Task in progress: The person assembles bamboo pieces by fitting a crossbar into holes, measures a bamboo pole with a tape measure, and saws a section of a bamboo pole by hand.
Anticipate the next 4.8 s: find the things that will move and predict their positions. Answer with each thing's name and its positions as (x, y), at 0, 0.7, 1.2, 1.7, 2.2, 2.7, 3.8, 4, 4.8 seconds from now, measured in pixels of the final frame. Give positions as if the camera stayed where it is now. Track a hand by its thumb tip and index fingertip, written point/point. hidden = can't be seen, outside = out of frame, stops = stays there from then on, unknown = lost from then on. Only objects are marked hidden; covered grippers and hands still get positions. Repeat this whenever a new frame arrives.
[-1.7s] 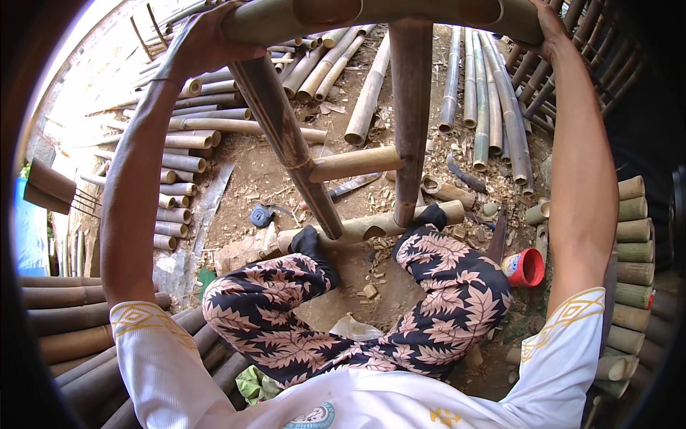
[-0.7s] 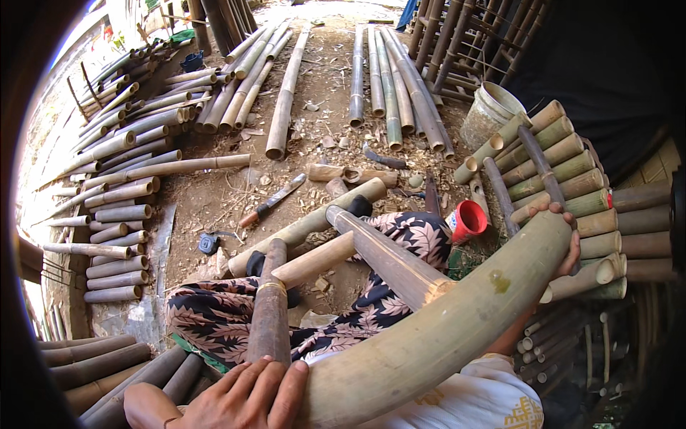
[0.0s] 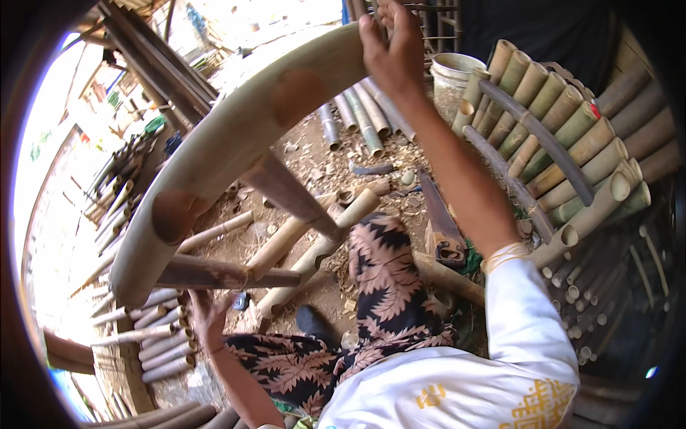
bamboo frame with crossbars: (277, 247) (500, 130) (529, 148) (520, 171) (517, 163) (500, 162) stops
tape measure with green blade: (241, 300) (241, 300) (241, 300) (241, 300) (241, 300) (241, 300) (249, 302) (238, 285) (367, 177)
short round wooden club: (450, 279) (450, 279) (450, 279) (450, 279) (450, 279) (458, 269) hidden hidden (467, 280)
left hand: (213, 290)/(189, 272) (481, 115)/(488, 59) (201, 229)/(197, 214) (221, 254)/(217, 253) (258, 239)/(255, 234) (269, 259)/(264, 250) (255, 310)/(243, 298) (241, 281)/(241, 279) (375, 202)/(380, 197)
right hand: (370, 22)/(378, 8) (413, 139)/(428, 124) (519, 140)/(538, 144) (512, 163)/(525, 168) (506, 158)/(526, 167) (433, 294)/(450, 270) (468, 273)/(478, 251) (433, 252)/(443, 233) (455, 72)/(460, 72)

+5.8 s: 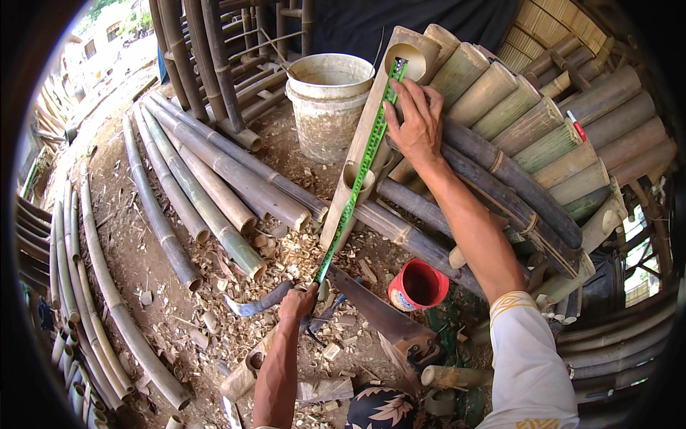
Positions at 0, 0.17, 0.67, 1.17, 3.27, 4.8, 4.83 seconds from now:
tape measure with green blade: (311, 297) (311, 295) (312, 289) (312, 281) hidden hidden hidden
left hand: (315, 284)/(301, 301) (317, 281)/(302, 295) (317, 277)/(303, 290) (316, 268)/(302, 282) outside outside outside
right hand: (390, 104)/(395, 82) (389, 104)/(396, 82) (389, 101)/(397, 78) (389, 97)/(397, 76) outside (370, 400)/(351, 382) (376, 397)/(358, 379)

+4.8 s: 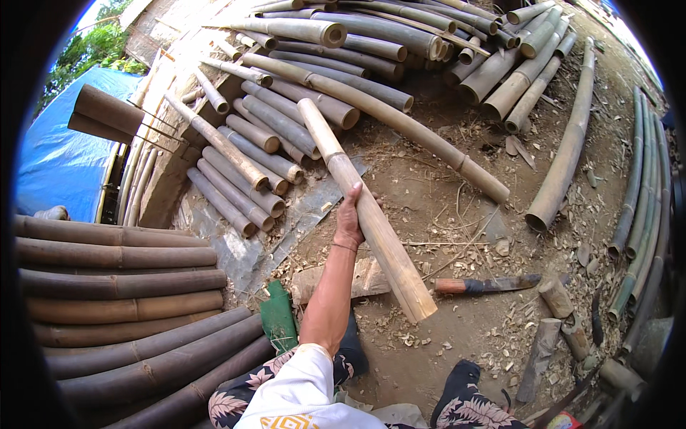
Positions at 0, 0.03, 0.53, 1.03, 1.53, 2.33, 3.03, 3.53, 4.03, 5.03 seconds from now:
tape measure with green blade: hidden hidden (494, 420) (494, 420) (494, 420) (494, 420) (522, 416) (502, 390) (557, 384) (540, 371)
short pale bamboo pole: (364, 209) (373, 208) (410, 288) (465, 340) (459, 280) (464, 320) (456, 313) stops
tan notched bamboo block: (565, 316) (565, 316) (565, 316) (565, 316) (570, 320) (537, 359) stops
grey notched wooden block: (538, 359) (538, 359) (542, 343) (549, 404) (546, 419) stops
wide pale wooden block: (341, 281) (341, 281) (341, 281) (341, 281) (320, 235) (315, 225) stops
left hand: (355, 185)/(372, 190) (365, 190)/(378, 196) (379, 274)/(389, 269) (452, 332)/(450, 328) (456, 268)/(451, 268) (478, 315)/(466, 316) (522, 412)/(512, 414) (498, 393)/(494, 378) (349, 256)/(348, 259) (524, 343)/(530, 345)
right hand: (492, 404)/(512, 388) (492, 408)/(513, 393) (523, 367)/(549, 360) (533, 401)/(557, 403) (564, 341)/(586, 324) (540, 387)/(560, 382) (504, 419)/(538, 395) (487, 403)/(506, 373) (552, 385)/(564, 366) (540, 379)/(545, 362)

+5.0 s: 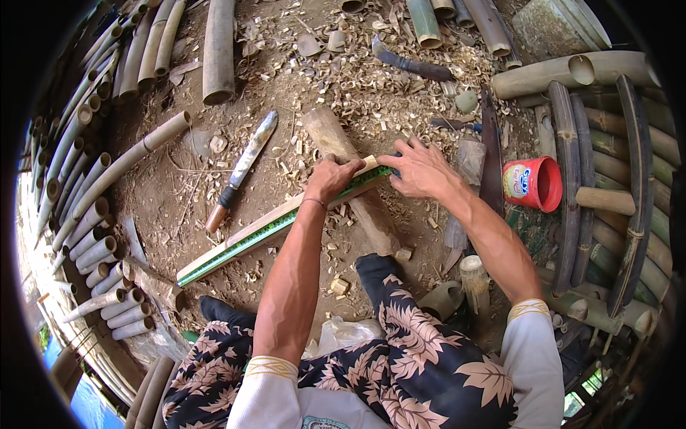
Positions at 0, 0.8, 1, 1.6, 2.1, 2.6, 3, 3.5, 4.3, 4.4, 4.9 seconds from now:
short pale bamboo pole: (281, 220) (255, 182) (294, 112) outside stops
left hand: (345, 169)/(358, 162) (299, 203)/(319, 170) (336, 191)/(355, 176) (200, 329)/(193, 326) (211, 323)/(202, 321) (165, 312)/(157, 315) (129, 290)/(128, 301) (132, 290)/(139, 295) (76, 274)/(82, 286) (72, 261)/(83, 273) (77, 249)/(80, 264)
right hand: (397, 178)/(383, 159) (430, 277)/(447, 241) (406, 252)/(433, 203) (306, 61)/(307, 22) (286, 222)/(260, 197) (199, 138)/(174, 119) (182, 130)/(169, 115) (109, 200)/(117, 174) (67, 196)/(56, 173) stops

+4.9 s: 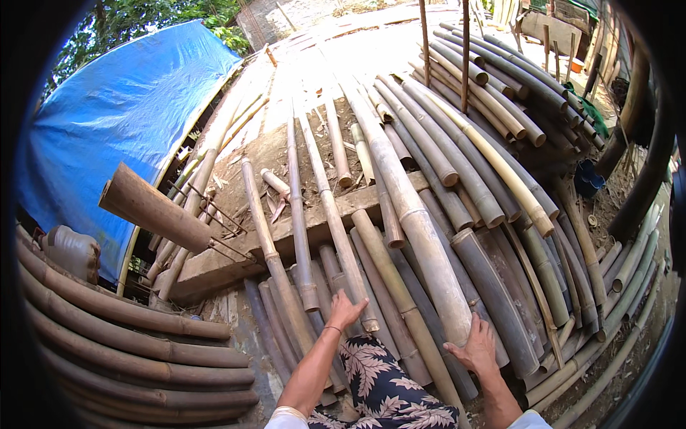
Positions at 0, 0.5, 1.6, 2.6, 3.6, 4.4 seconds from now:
long brown bamboo pole: (338, 142) (338, 142) (369, 208) (408, 251) (434, 367) outside
left hand: (363, 298)/(339, 286) (323, 254)/(315, 227) (349, 246)/(351, 249) (437, 333)/(448, 316) (386, 415)/(399, 400) outside
right hand: (448, 345)/(478, 312) (357, 201)/(369, 176) (392, 295)/(381, 299) (455, 392)/(469, 356) outside unknown

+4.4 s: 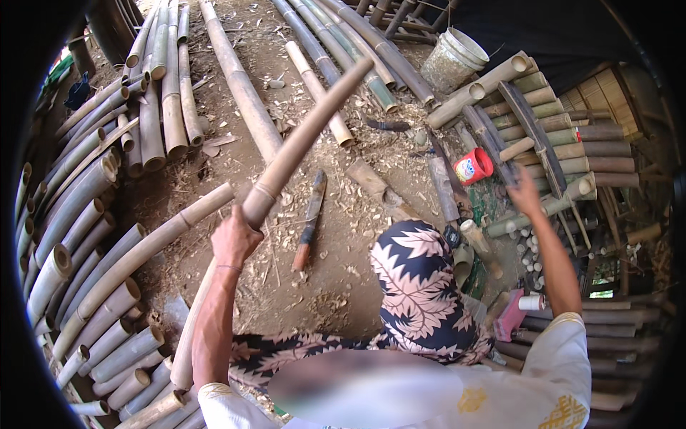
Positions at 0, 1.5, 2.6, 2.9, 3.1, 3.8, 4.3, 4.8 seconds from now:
tape measure with green blade: hidden (432, 238) (373, 214) (383, 192) (391, 186) stops
long brown bamboo pole: (255, 206) (295, 248) stops
left hand: (253, 233)/(240, 214) (428, 240)/(420, 240) (240, 342)/(240, 347) (244, 337)/(246, 341) (243, 338)/(236, 352) (328, 233)/(331, 231) (336, 232)/(336, 229) (331, 236)/(334, 231)
right hand: (505, 193)/(513, 168) (436, 251)/(421, 232) (373, 222)/(361, 213) (387, 199)/(374, 184) (394, 192)/(382, 178) stops

